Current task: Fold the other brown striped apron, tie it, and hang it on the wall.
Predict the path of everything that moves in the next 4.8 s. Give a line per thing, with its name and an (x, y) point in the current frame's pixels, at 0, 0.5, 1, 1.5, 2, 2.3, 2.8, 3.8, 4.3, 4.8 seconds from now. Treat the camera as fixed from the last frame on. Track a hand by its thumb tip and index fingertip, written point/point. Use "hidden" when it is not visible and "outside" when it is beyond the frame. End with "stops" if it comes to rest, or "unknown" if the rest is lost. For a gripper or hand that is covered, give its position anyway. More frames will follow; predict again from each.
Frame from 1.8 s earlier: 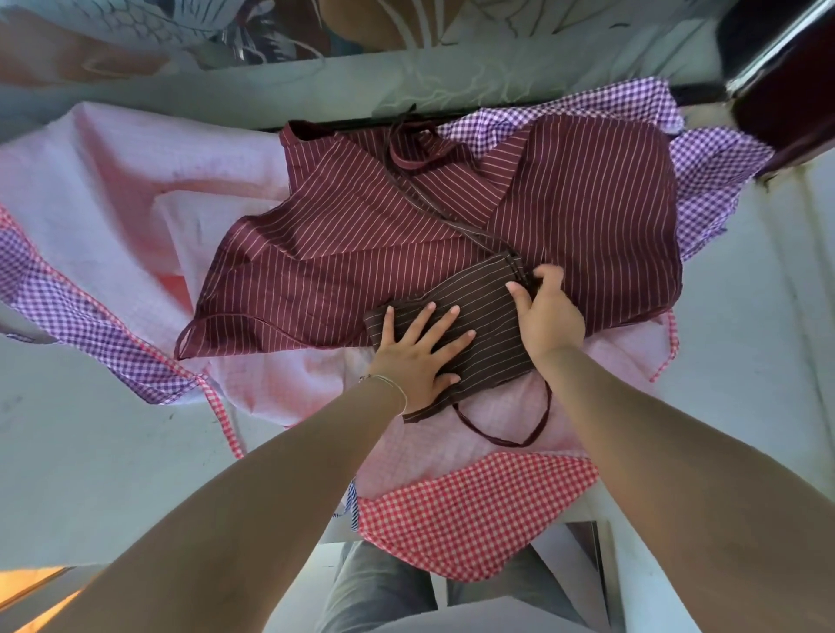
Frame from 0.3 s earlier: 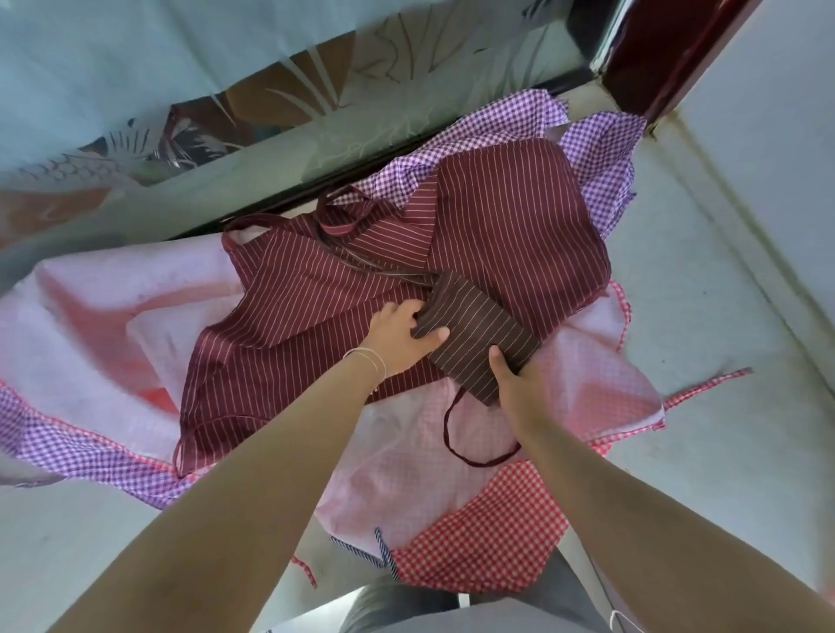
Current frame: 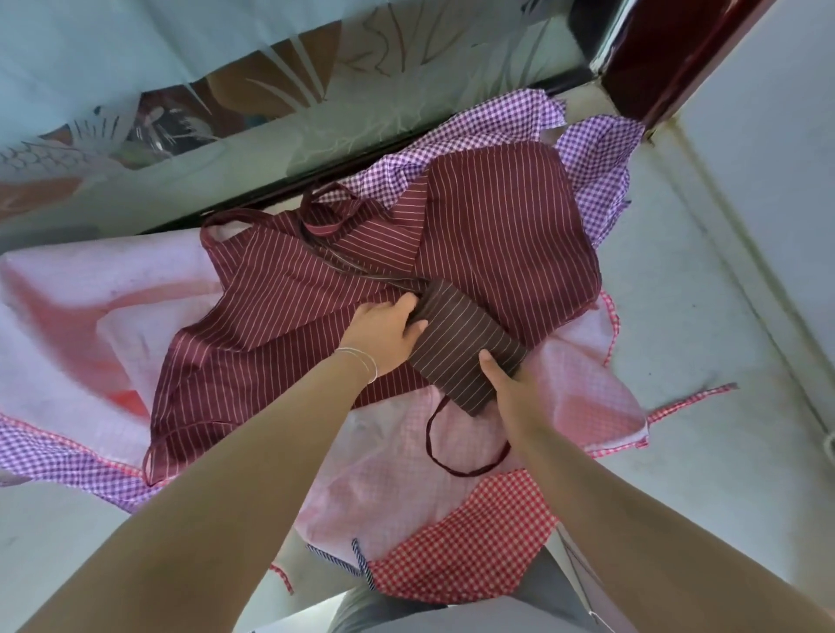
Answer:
brown striped apron: (463, 345) (448, 350) (446, 346) (419, 370) (416, 367) (408, 350) (398, 334) (304, 352) (211, 396) (197, 363)
left hand: (420, 317)/(412, 314) (410, 320)/(393, 313) (436, 346)/(418, 349) (400, 379)/(366, 342) (404, 415)/(410, 374) (388, 364)/(389, 359) (373, 325)/(355, 343) (307, 385)/(309, 334) (191, 416)/(187, 356) (194, 395)/(171, 353)
right hand: (483, 348)/(492, 339) (474, 347)/(489, 344) (462, 332)/(493, 304) (464, 385)/(423, 378) (480, 380)/(425, 356) (433, 396)/(424, 329) (406, 305)/(427, 308) (330, 373)/(300, 321) (213, 300)/(185, 249) (233, 235)/(198, 218)

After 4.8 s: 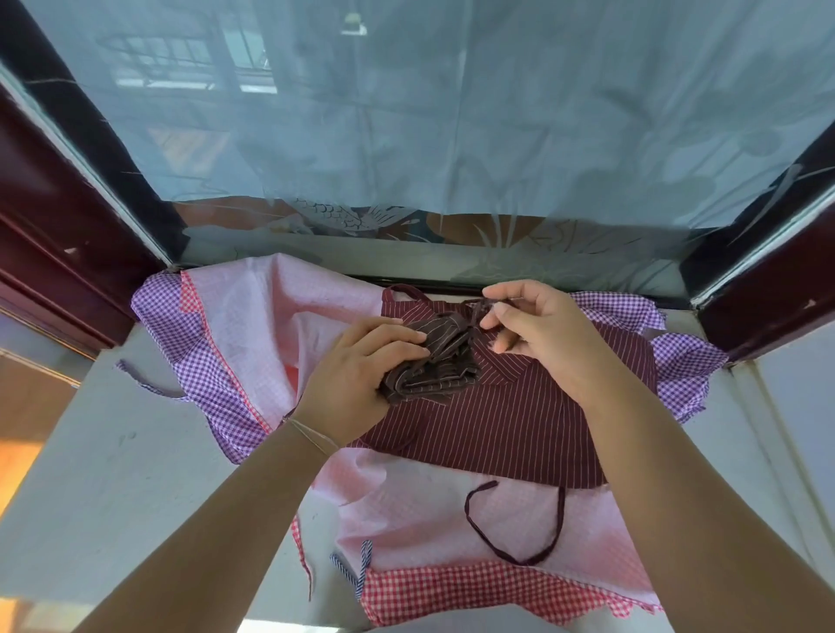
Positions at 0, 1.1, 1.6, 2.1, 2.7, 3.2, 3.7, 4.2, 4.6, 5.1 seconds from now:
brown striped apron: (434, 360) (439, 305) (459, 391) (479, 397) (469, 391) (502, 343) (406, 295) (453, 373) (428, 427) (412, 452)
left hand: (411, 379)/(423, 348) (404, 291)/(424, 289) (456, 340)/(460, 346) (471, 389)/(460, 360) (443, 393)/(450, 353) (469, 325)/(464, 285) (372, 273)/(362, 267) (456, 346)/(454, 327) (440, 361)/(465, 362) (427, 384)/(443, 372)
right hand: (499, 306)/(484, 292) (455, 356)/(445, 346) (470, 300)/(446, 287) (516, 267)/(470, 284) (511, 244)/(496, 260) (485, 291)/(474, 294) (490, 322)/(469, 322) (475, 304)/(463, 306) (445, 340)/(434, 325) (384, 341)/(373, 343)

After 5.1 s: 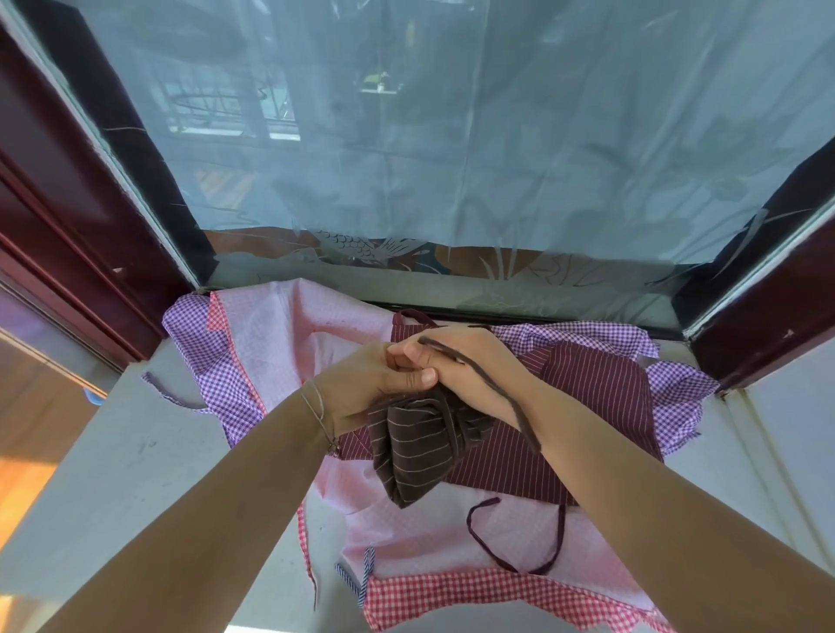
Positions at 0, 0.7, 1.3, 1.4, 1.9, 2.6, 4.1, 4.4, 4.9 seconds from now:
brown striped apron: (424, 441) (436, 400) (451, 401) (448, 391) (440, 365) (452, 328) (452, 383) (440, 373) (459, 361)
left hand: (438, 380)/(451, 371) (433, 359)/(433, 354) (463, 345)/(465, 350) (457, 337)/(474, 330) (445, 326)/(457, 321) (434, 292)/(437, 294) (467, 327)/(466, 330) (447, 317)/(460, 312) (453, 346)/(453, 334)
right hand: (402, 344)/(391, 348) (428, 363)/(434, 365) (468, 335)/(454, 334) (469, 337)/(449, 323) (466, 327)/(457, 328) (491, 282)/(492, 320) (462, 304)/(445, 305) (456, 323)/(452, 324) (463, 333)/(465, 343)

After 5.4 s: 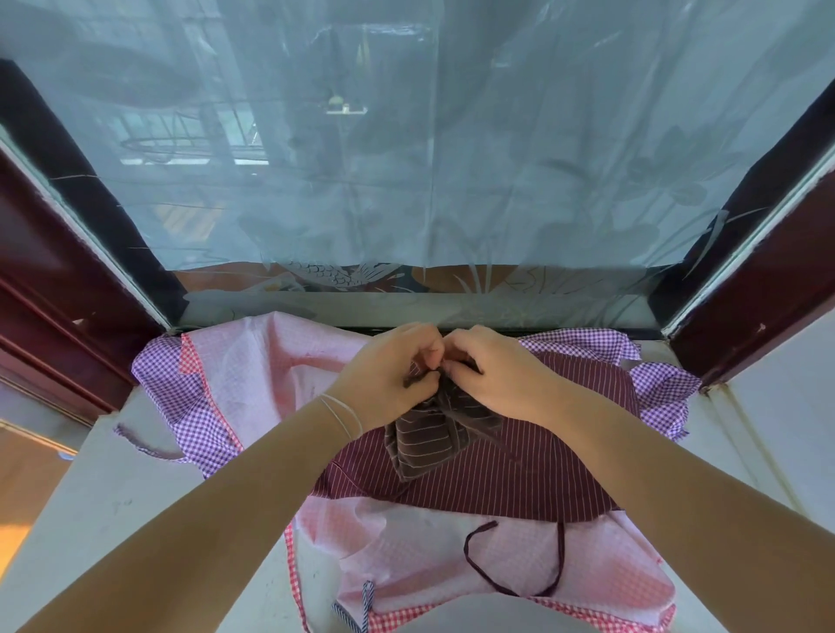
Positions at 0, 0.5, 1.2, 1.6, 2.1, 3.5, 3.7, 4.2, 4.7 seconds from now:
brown striped apron: (437, 428) (443, 396) (431, 404) (463, 441) (715, 390) hidden hidden hidden hidden
left hand: (434, 372)/(433, 363) (440, 341)/(434, 347) (421, 365)/(416, 358) (476, 377)/(465, 384) (657, 340)/(648, 346) unknown
right hand: (441, 362)/(428, 356) (449, 352)/(441, 352) (461, 372)/(471, 381) (496, 396)/(487, 407) (807, 363)/(777, 371) unknown

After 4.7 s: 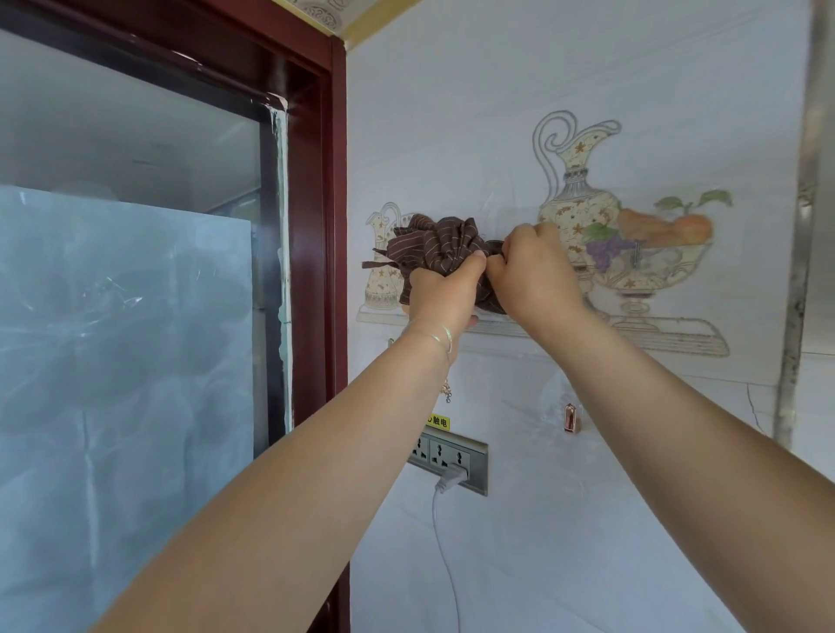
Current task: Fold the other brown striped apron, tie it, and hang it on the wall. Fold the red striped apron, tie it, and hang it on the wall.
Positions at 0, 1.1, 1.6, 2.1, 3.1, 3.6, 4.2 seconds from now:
brown striped apron: (463, 257) (495, 265) (497, 275) (495, 288) hidden hidden hidden
left hand: (485, 250)/(457, 266) (522, 236)/(460, 230) (533, 242)/(494, 228) (515, 262)/(485, 253) outside unknown
right hand: (498, 251)/(512, 247) (537, 246)/(525, 246) (545, 254)/(529, 256) (534, 278)/(523, 270) outside outside outside

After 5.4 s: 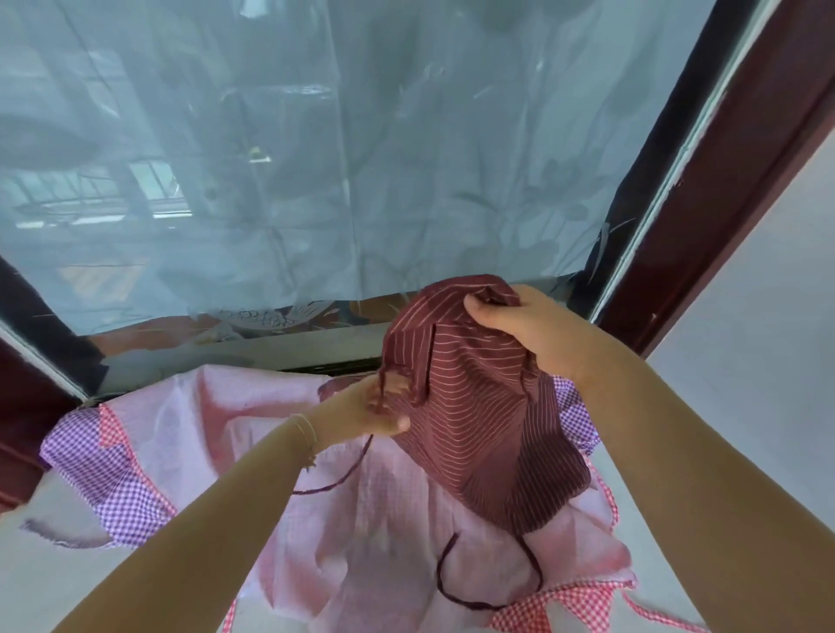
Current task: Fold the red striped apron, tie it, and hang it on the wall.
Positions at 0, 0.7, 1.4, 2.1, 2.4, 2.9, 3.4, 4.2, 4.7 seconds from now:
red striped apron: (476, 405) (473, 372) (376, 294) (400, 506) (391, 494) (395, 501) (417, 520) (427, 526) (410, 437)
left hand: (418, 427)/(414, 394) (430, 385)/(429, 374) (196, 166)/(194, 193) (231, 626)/(231, 624) (226, 548)/(225, 584) (253, 497)/(244, 505) (325, 515)/(314, 478) (383, 563)/(371, 554) (307, 413)/(292, 412)
right hand: (459, 303)/(445, 313) (522, 201)/(481, 219) (544, 174)/(535, 161) (523, 509)/(530, 494) (465, 424)/(473, 424) unknown

